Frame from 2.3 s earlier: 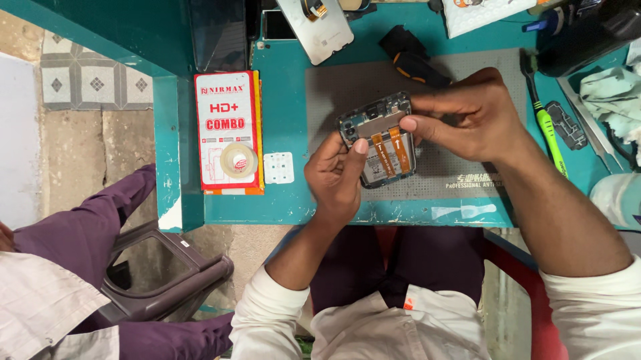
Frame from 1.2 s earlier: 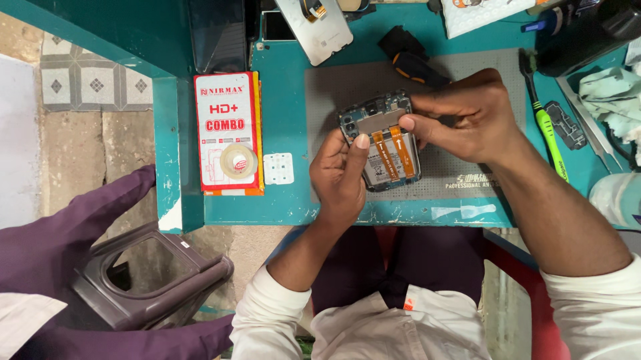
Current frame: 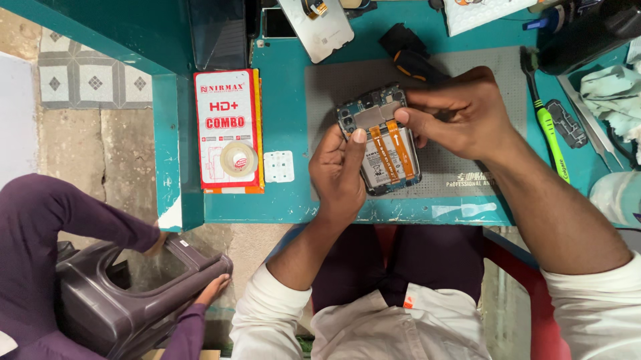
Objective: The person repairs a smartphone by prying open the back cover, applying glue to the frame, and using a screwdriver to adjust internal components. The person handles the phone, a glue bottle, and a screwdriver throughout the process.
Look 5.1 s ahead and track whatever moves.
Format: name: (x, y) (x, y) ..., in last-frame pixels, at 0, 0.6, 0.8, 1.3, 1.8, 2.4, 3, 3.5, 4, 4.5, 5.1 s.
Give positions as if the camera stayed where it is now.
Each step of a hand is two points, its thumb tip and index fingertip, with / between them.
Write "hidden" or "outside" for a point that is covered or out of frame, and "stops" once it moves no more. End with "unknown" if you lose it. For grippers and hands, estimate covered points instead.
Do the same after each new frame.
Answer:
opened smartphone with exposed battery: (379, 139) (376, 138) (369, 130) (368, 126) (367, 135) (373, 136) (379, 130) (407, 146) (407, 145) (414, 144) (385, 153)
left hand: (359, 136)/(369, 127) (353, 130)/(363, 122) (342, 126)/(353, 112) (346, 131)/(353, 116) (355, 133)/(354, 123) (369, 141)/(365, 133) (343, 136)/(364, 128) (355, 133)/(368, 114) (352, 129)/(364, 112) (356, 127)/(367, 107) (334, 138)/(345, 121)
right hand: (403, 115)/(402, 106) (399, 122)/(395, 104) (392, 144)/(385, 117) (394, 144)/(384, 119) (395, 155)/(390, 130) (389, 130)/(382, 117) (395, 114)/(383, 94) (394, 125)/(384, 99) (520, 176)/(537, 153) (478, 218)/(486, 204) (490, 210)/(495, 196)

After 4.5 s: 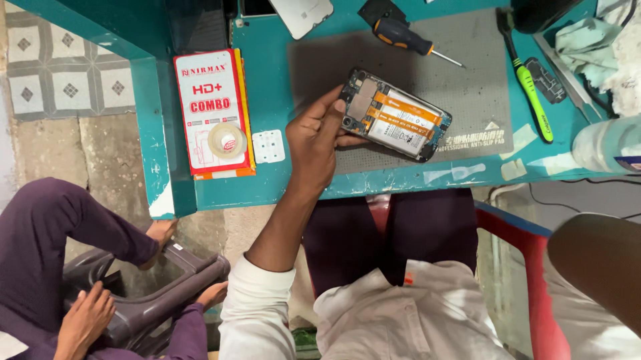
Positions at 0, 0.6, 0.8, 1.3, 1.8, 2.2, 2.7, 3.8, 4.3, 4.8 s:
opened smartphone with exposed battery: (396, 116) (370, 128) (375, 117) (390, 118) (383, 125) (384, 124) (385, 127) (370, 116) (359, 120) (358, 121)
left hand: (340, 103)/(349, 85) (320, 117)/(330, 100) (319, 108)/(328, 90) (334, 108)/(344, 91) (336, 111)/(345, 92) (336, 108)/(347, 92) (340, 110)/(346, 94) (332, 104)/(337, 76) (328, 102)/(331, 72) (327, 103)/(329, 74)
right hand: (462, 187)/(469, 173) (472, 179)/(477, 165) (471, 181)/(475, 168) (464, 128)/(470, 112) (361, 79)/(353, 62) (359, 94)/(348, 77) (361, 97)/(348, 78) (369, 59)/(358, 47) (361, 63)/(354, 59) (360, 65)/(352, 55)

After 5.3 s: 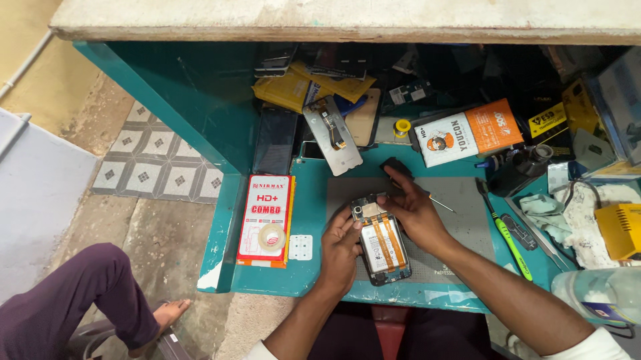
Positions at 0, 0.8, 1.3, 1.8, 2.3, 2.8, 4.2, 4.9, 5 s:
opened smartphone with exposed battery: (381, 239) (381, 239) (382, 239) (382, 238) (383, 241) (382, 241) (387, 235) (393, 240) (395, 242)
left hand: (359, 221)/(362, 202) (360, 222)/(363, 203) (360, 222)/(362, 203) (361, 222)/(362, 203) (361, 224)/(362, 204) (361, 224)/(362, 204) (367, 229)/(365, 205) (374, 243)/(374, 216) (376, 248)/(378, 223)
right hand: (380, 202)/(386, 171) (380, 207)/(374, 191) (381, 207)/(374, 190) (381, 206)/(374, 189) (380, 207)/(375, 190) (378, 208)/(374, 190) (386, 212)/(380, 188) (400, 217)/(394, 211) (401, 223)/(397, 216)

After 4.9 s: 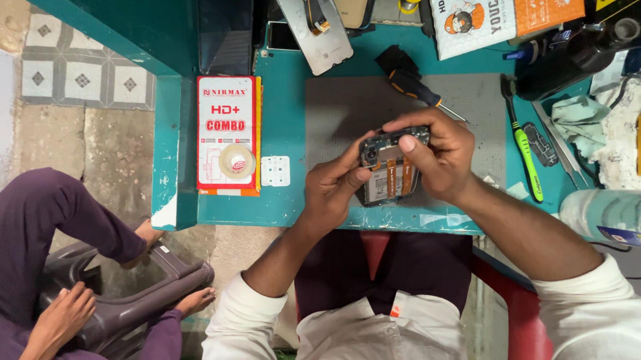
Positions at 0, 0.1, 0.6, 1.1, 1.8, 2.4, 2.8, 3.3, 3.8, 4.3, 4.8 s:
opened smartphone with exposed battery: (392, 166) (394, 170) (400, 183) (368, 148) (350, 116) (351, 119) (351, 121) (349, 121) stops
left hand: (368, 170)/(369, 133) (370, 178)/(374, 142) (373, 194)/(380, 165) (338, 150)/(337, 114) (341, 154)/(332, 116) (338, 148)/(327, 112) (338, 150)/(329, 114) (338, 151)/(328, 115) (338, 151)/(326, 116) (336, 152)/(329, 120) (331, 157)/(323, 120)
right hand: (405, 137)/(396, 127) (406, 146)/(401, 134) (410, 169)/(412, 156) (383, 139)/(374, 110) (380, 164)/(360, 104) (378, 166)/(361, 102) (375, 165)/(362, 102) (375, 169)/(362, 105) (372, 170)/(361, 106) (380, 168)/(359, 115) (399, 139)/(359, 128)

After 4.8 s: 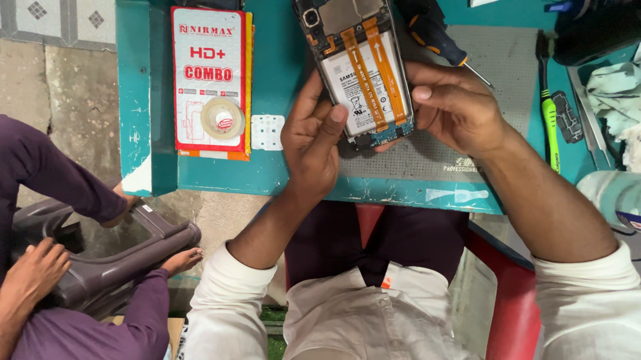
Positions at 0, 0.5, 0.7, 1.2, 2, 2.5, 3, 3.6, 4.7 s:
opened smartphone with exposed battery: (357, 66) (355, 65) (362, 68) (391, 107) (404, 136) (402, 137) (404, 135) stops
screwdriver with dark blue and orange handle: (443, 43) (443, 43) (443, 43) (443, 43) (443, 43) (443, 43) (443, 43) (429, 39) (431, 81)
left hand: (337, 110)/(328, 62) (338, 110)/(330, 66) (351, 117)/(345, 72) (326, 106)/(346, 88) (369, 173)/(355, 99) (374, 175)/(356, 101) (374, 176)/(357, 100) (368, 172)/(363, 104) (371, 171)/(367, 103)
right hand: (422, 92)/(372, 75) (417, 95)/(375, 73) (411, 88)/(382, 81) (408, 106)/(402, 88) (421, 125)/(420, 104) (401, 123)/(396, 105) (404, 120)/(397, 107) (449, 61)/(455, 54) (427, 99)/(451, 51)

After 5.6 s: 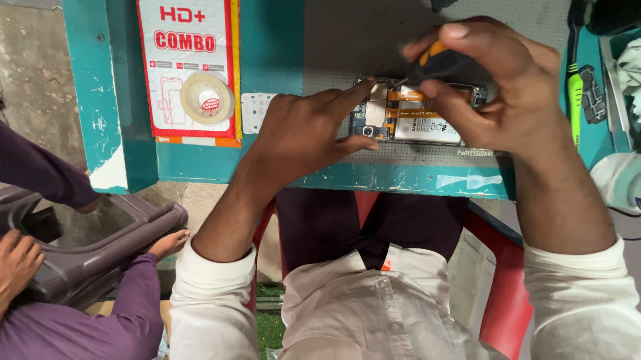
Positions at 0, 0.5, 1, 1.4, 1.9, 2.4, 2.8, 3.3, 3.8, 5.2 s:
opened smartphone with exposed battery: (418, 112) (416, 112) (414, 115) (413, 118) (415, 116) (412, 120) (415, 134) (413, 122) (405, 123) (405, 118)
screwdriver with dark blue and orange handle: (441, 66) (433, 74) (427, 78) (436, 81) (422, 81) (416, 79) (416, 91) (422, 65) (417, 92) (425, 74)
left hand: (372, 154)/(370, 78) (375, 153)/(374, 79) (374, 148)/(366, 84) (366, 120)/(364, 87) (360, 117)/(359, 90) (363, 124)/(360, 105) (363, 138)/(369, 120) (363, 127)/(375, 114) (346, 128)/(365, 109) (362, 123)/(368, 109)
right hand: (419, 84)/(445, 39) (426, 76)/(434, 49) (386, 102)/(406, 63) (428, 75)/(442, 45) (413, 78)/(415, 46) (406, 90)/(403, 30) (402, 99)/(398, 40) (413, 73)/(399, 9) (411, 91)/(409, 38) (396, 82)/(414, 41)

